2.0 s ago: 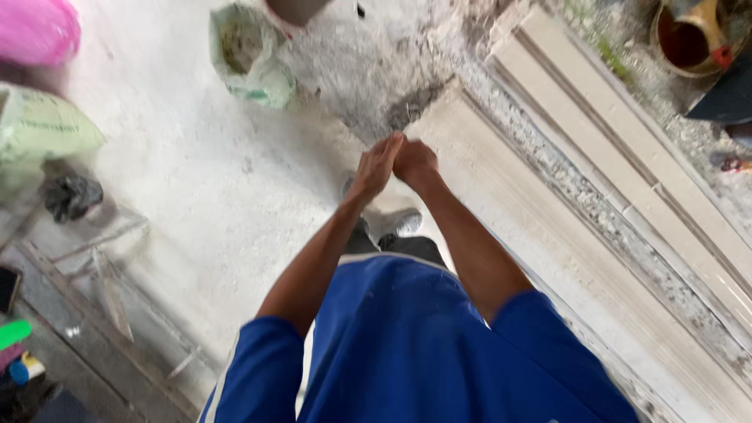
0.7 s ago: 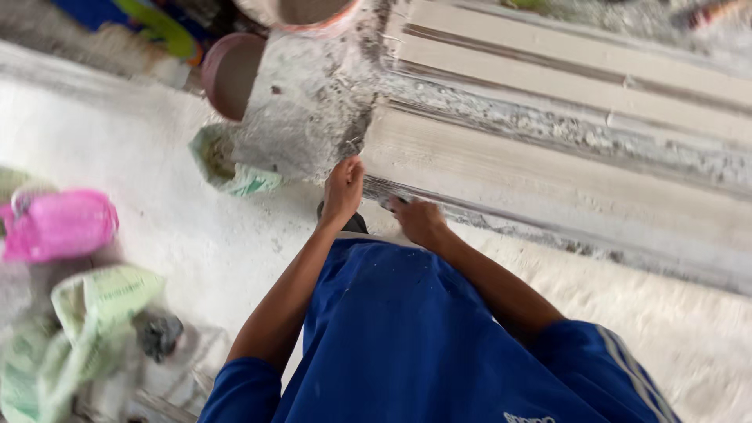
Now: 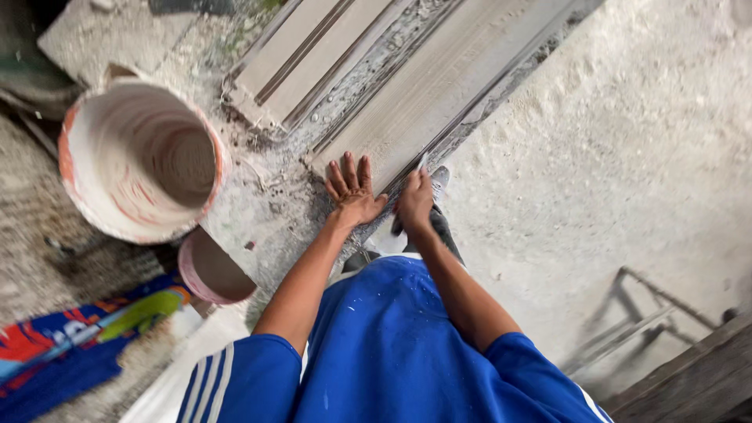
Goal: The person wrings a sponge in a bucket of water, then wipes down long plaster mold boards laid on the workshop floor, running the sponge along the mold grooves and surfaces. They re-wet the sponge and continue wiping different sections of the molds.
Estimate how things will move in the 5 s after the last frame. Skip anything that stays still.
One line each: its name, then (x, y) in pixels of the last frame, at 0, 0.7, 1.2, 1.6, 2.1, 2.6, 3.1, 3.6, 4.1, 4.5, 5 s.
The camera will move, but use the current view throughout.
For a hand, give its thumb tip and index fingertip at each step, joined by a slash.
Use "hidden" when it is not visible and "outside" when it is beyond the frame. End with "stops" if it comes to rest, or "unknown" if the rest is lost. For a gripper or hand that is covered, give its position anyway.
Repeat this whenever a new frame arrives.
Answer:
small metal scraper with dark handle: (414, 188) (414, 189) (454, 161) (479, 145) (439, 176) (470, 143) (510, 103) (547, 67) (559, 60) outside outside
left hand: (393, 196)/(364, 146) (380, 187)/(362, 138) (415, 148)/(396, 96) (418, 149)/(394, 100) (421, 149)/(395, 101) (486, 74)/(473, 20) (496, 66)/(490, 11) (497, 65)/(487, 13) (535, 37)/outside (528, 41)/outside outside
right hand: (420, 156)/(418, 157) (428, 151)/(424, 156) (473, 110)/(459, 125) (499, 86)/(480, 105) (449, 133)/(443, 143) (491, 95)/(479, 102) (520, 69)/(519, 71) (575, 8)/(562, 21) outside/(570, 12) outside outside

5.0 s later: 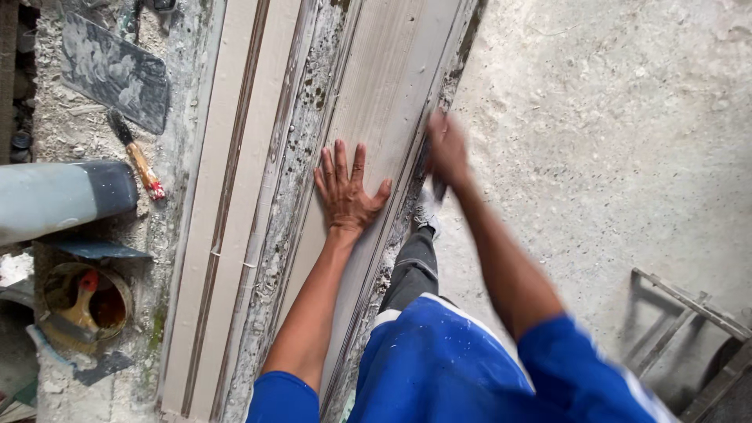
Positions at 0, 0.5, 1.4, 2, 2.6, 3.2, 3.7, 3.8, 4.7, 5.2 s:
small metal scraper with dark handle: (438, 159) (494, 34) (479, 29) outside outside outside outside outside outside outside
left hand: (390, 177)/(361, 136) (388, 190)/(362, 151) (396, 130)/(365, 85) outside outside outside outside outside outside outside
right hand: (434, 110)/(437, 119) outside/(470, 17) outside outside outside outside outside outside outside outside

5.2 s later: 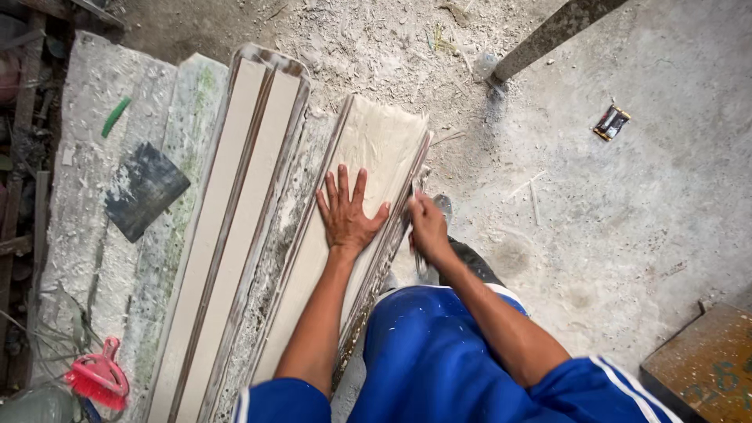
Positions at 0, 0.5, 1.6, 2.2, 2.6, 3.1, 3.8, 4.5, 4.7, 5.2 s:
small metal scraper with dark handle: (418, 223) (425, 199) (430, 150) (418, 149) (414, 146) (411, 139) (377, 133) (459, 135) (471, 126) (351, 123)
left hand: (388, 204)/(363, 166) (384, 212)/(361, 175) (411, 161)/(352, 133) (408, 162)/(349, 134) (406, 162)/(347, 134) (405, 162)/(348, 134) (405, 170)/(349, 142) (394, 161)/(335, 144) (346, 183)/(305, 183) (335, 204)/(301, 208)
right hand: (419, 175)/(419, 174) (427, 160)/(436, 151) (435, 145)/(428, 144) (420, 139)/(419, 146) (424, 138)/(418, 142) (392, 126)/(395, 136) (367, 127)/(370, 133) (434, 131)/(438, 115) (459, 124)/(455, 121) (350, 125)/(347, 119)

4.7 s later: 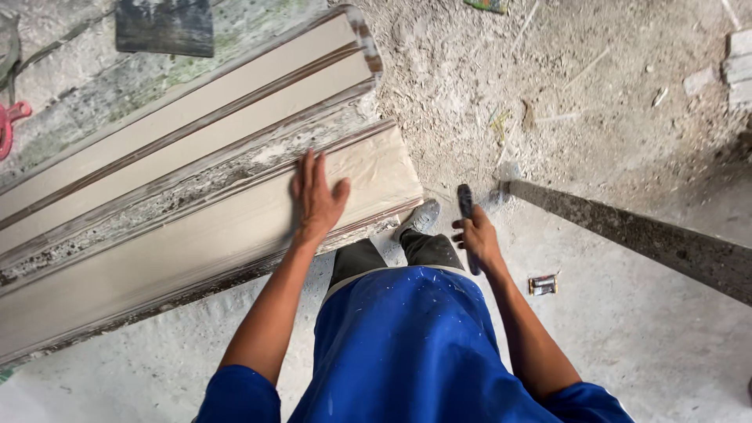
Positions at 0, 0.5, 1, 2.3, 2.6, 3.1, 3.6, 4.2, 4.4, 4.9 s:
small metal scraper with dark handle: (469, 223) (395, 148) (373, 146) (418, 81) (274, 114) (362, 54) (407, 78) (324, 102) (243, 140) (140, 182)
left hand: (349, 181)/(319, 149) (327, 187)/(298, 162) (303, 212)/(269, 189) (252, 214)/(194, 224) (255, 208)/(196, 215) (251, 207)/(197, 212) (250, 209)/(195, 212) (256, 208)/(197, 210) (259, 207)/(201, 208) (230, 241)/(218, 206)
right hand: (463, 215)/(462, 208) (392, 149)/(395, 141) (339, 151)/(342, 140) (389, 106)/(385, 93) (266, 133)/(262, 128) (371, 60)/(358, 61) (421, 77)/(414, 77) (317, 110)/(332, 99) (247, 139)/(257, 130) (139, 184)/(153, 173)

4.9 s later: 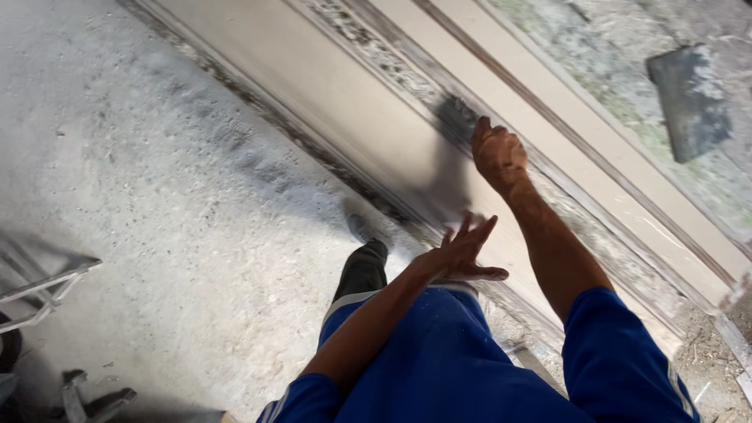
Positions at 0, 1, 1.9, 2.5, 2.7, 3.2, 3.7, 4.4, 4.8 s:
small metal scraper with dark handle: (472, 125) outside outside outside outside outside outside outside outside
left hand: (503, 275)/(487, 214) (124, 49)/(128, 38) outside outside outside outside outside outside outside
right hand: (477, 129)/(485, 132) outside outside outside outside outside outside outside outside

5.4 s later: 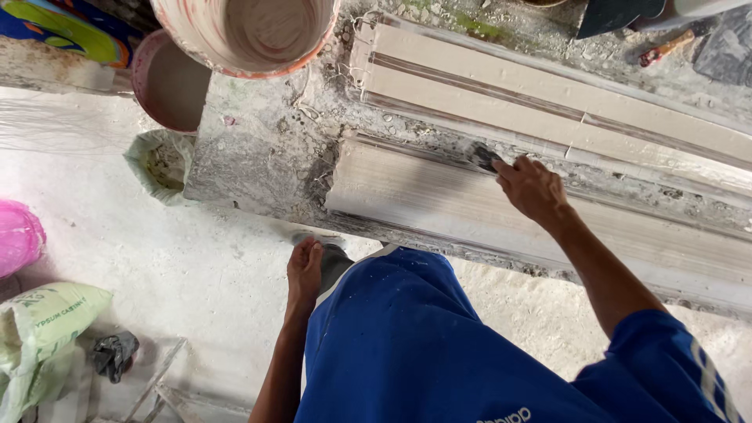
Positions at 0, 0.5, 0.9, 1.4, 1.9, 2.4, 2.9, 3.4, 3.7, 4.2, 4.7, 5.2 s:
small metal scraper with dark handle: (491, 161) (377, 117) (262, 107) (227, 126) (218, 135) (214, 133) (374, 161) (445, 136) (422, 126) (365, 131) (504, 154) (629, 185)
left hand: (317, 245)/(314, 238) (303, 251)/(297, 244) (273, 284)/(270, 278) (239, 284)/(239, 278) (228, 239)/(227, 232) (216, 225)/(216, 218) (298, 205)/(294, 194) (404, 216)/(374, 181) (397, 215)/(372, 182) (388, 212)/(358, 183) (452, 218)/(415, 192) (583, 258)/(548, 228)
right hand: (494, 177)/(491, 162) (398, 130)/(382, 116) (281, 117)/(267, 107) (225, 127)/(245, 138) (223, 132)/(228, 121) (208, 133)/(239, 151) (380, 178)/(380, 160) (444, 147)/(422, 138) (420, 137)/(401, 130) (379, 147)/(375, 133) (510, 167)/(508, 158) (637, 195)/(631, 182)

